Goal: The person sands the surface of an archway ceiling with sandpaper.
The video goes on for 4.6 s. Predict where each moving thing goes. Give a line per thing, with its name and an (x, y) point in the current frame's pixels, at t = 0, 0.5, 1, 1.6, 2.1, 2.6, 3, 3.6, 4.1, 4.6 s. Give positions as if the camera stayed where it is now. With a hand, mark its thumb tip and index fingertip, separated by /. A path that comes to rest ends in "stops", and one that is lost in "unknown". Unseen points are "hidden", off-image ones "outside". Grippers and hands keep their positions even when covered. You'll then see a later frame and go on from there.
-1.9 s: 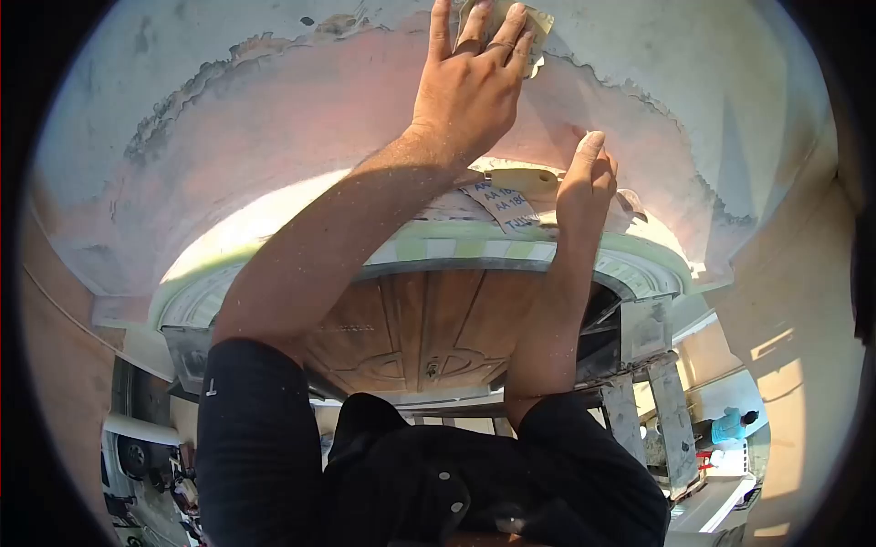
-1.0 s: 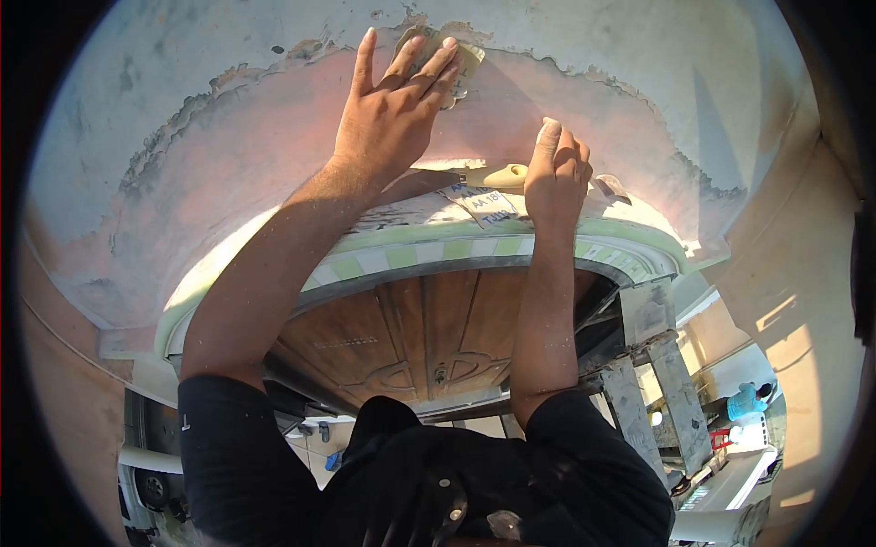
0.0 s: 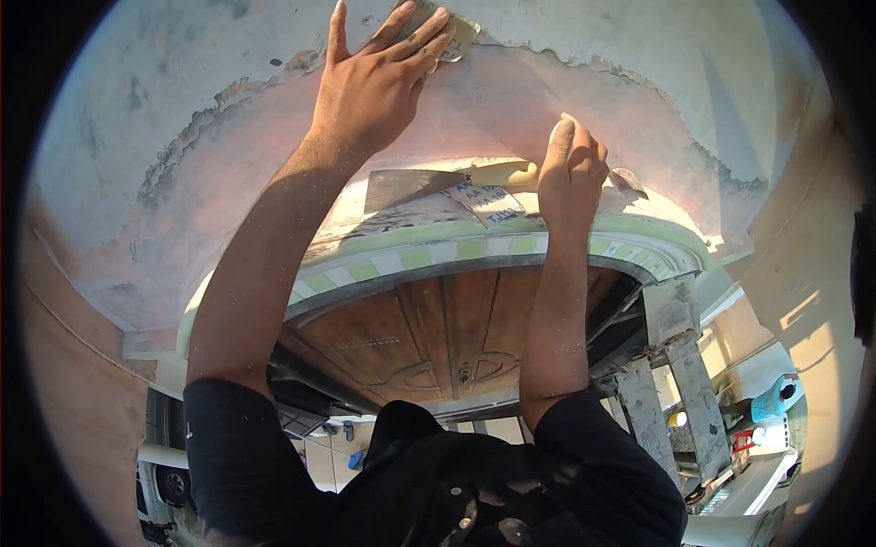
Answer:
folded sheet of sandpaper: (431, 30) (413, 64) (451, 37) (455, 58) (458, 75) (430, 74) (366, 69) (349, 42) (401, 79) (431, 54)
left hand: (428, 66)/(451, 35) (402, 79)/(425, 46) (444, 51)/(452, 11) (448, 62)/(470, 26) (425, 90)/(455, 56) (400, 86)/(433, 56) (339, 87)/(368, 48) (337, 75)/(364, 48) (377, 113)/(413, 83) (407, 89)/(435, 64)
right hand: (555, 123)/(564, 120) (557, 125)/(563, 119) (564, 130)/(570, 123) (573, 121)/(573, 122) (566, 119)/(573, 118) (585, 119)/(586, 114) (566, 118)/(576, 112) (548, 128)/(572, 118) (568, 126)/(586, 117) (558, 127)/(583, 117)

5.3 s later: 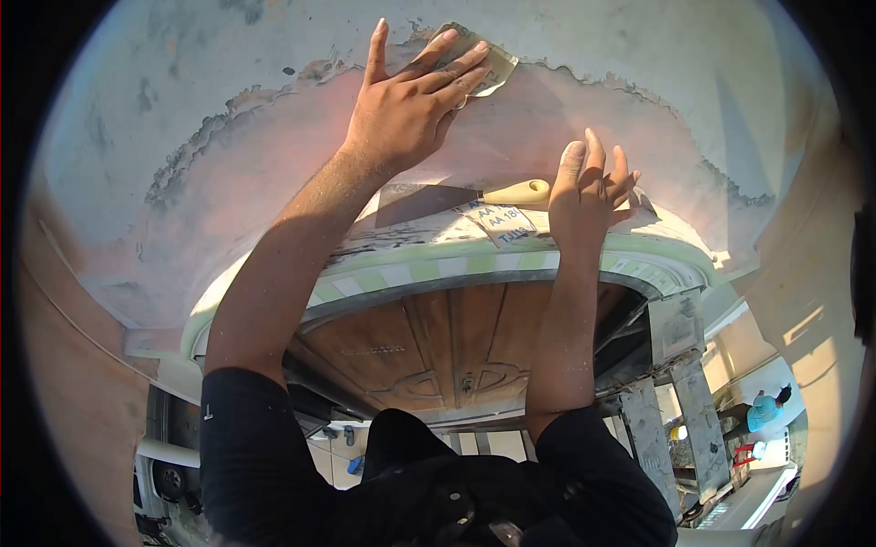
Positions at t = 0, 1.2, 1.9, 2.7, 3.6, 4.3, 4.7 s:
folded sheet of sandpaper: (471, 63) (320, 83) (319, 84) (313, 135) (312, 207) (342, 201) (351, 211)
left hand: (453, 93)/(485, 72) (308, 118)/(323, 69) (309, 116)/(322, 70) (292, 171)/(308, 135) (306, 229)/(286, 218) (323, 217)/(307, 214) (337, 227)/(314, 220)
right hand: (565, 147)/(592, 137) (485, 120)/(533, 56) (456, 142)/(497, 53) (556, 76)/(543, 55) (522, 90)/(540, 66) (476, 46)/outside outside

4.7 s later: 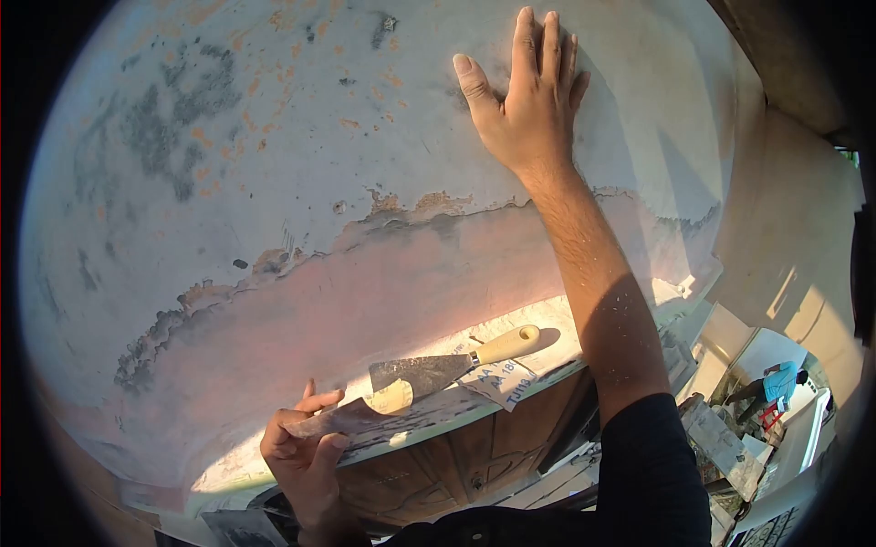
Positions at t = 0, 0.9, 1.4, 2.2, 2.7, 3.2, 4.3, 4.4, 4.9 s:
folded sheet of sandpaper: (353, 414) (346, 407) (329, 405) (364, 414) (413, 267) (429, 249) (354, 264) (407, 247) (321, 264)
left hand: (345, 434)/(318, 430) (344, 436)/(318, 436) (332, 428)/(305, 434) (369, 460)/(359, 414) (128, 254)/(136, 229) (147, 276)/(148, 249) (186, 274)/(175, 261) (173, 273)/(165, 263) (190, 253)/(177, 247)
right hand: (451, 73)/(529, 16) (470, 204)/(550, 130) (421, 274)/(510, 157) (353, 466)/(344, 403) (415, 288)/(384, 278) (420, 281)/(387, 276) (353, 299)/(342, 302) (397, 278)/(382, 283) (334, 291)/(310, 304)

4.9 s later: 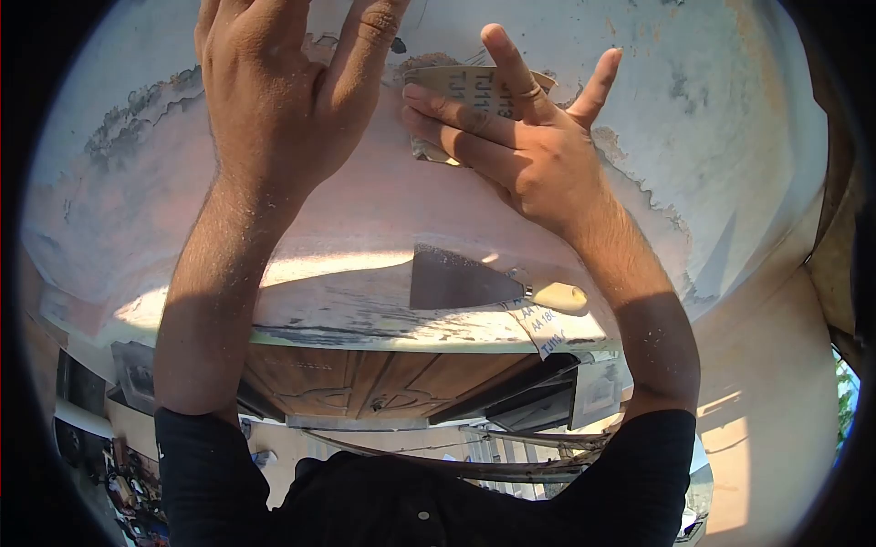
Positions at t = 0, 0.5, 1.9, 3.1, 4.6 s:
folded sheet of sandpaper: (474, 112) (497, 123) (654, 187) (512, 145) (532, 104)
left hand: outside outside (448, 94)/(480, 66) (406, 27)/outside (312, 12)/outside
right hand: (467, 147)/(426, 144) (479, 146)/(463, 111) (659, 218)/(651, 169) (518, 177)/(486, 144) (518, 142)/(492, 106)

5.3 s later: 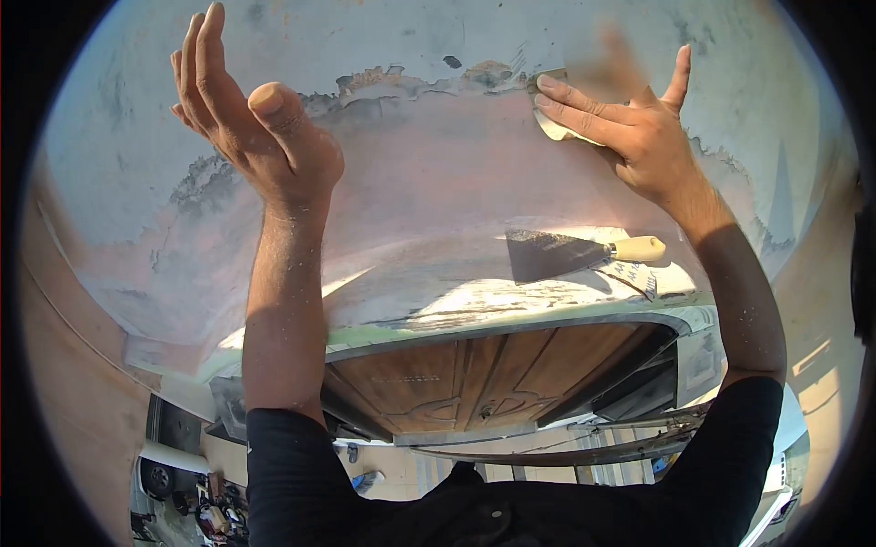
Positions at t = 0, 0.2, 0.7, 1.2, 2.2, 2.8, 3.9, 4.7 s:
folded sheet of sandpaper: (582, 107) (358, 76) (406, 63) (499, 73) (556, 111) (591, 125) (562, 108) (595, 125)
left hand: (265, 104)/(234, 3) (266, 161)/(190, 33) (258, 142)/(242, 11) (382, 69)/outside (380, 65)/(361, 32) (413, 244)/(393, 31) (411, 134)/(399, 31) (397, 96)/(341, 17)
right hand: (560, 124)/(526, 113) (383, 99)/(339, 98) (434, 83)/(380, 86) (535, 99)/(486, 86) (545, 146)/(528, 128) (584, 140)/(561, 126) (560, 142)/(529, 119) (580, 147)/(558, 129)

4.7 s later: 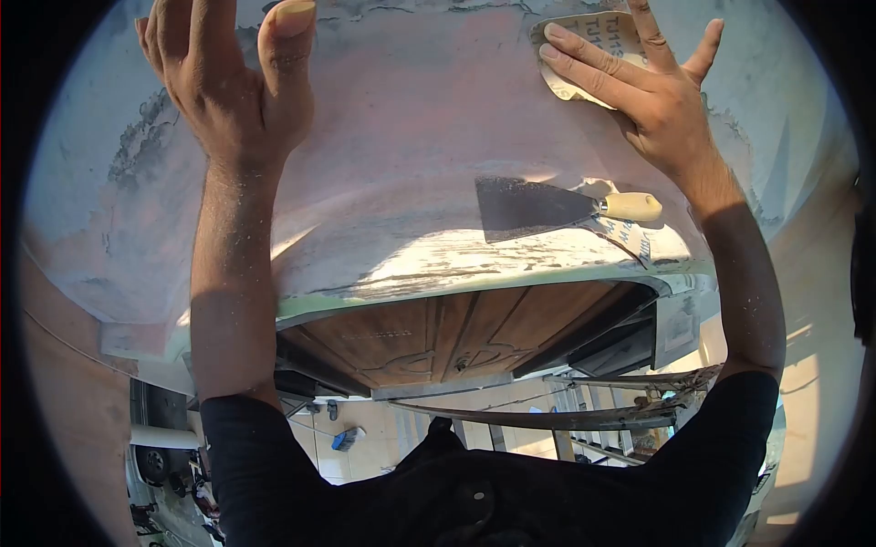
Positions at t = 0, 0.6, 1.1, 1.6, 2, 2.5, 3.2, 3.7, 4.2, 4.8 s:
folded sheet of sandpaper: (591, 57) outside (641, 60) (742, 114) (742, 110) (741, 105) (729, 112) (747, 149) (688, 94) (747, 120)
right hand: (572, 82)/(545, 60) (573, 30)/(520, 5) (635, 87)/(609, 59) (728, 129)/(729, 99) (728, 123)/(725, 118) (728, 77)/(740, 89) (711, 111)/(718, 96) (735, 141)/(740, 120) (679, 104)/(671, 70) (739, 122)/(744, 107)

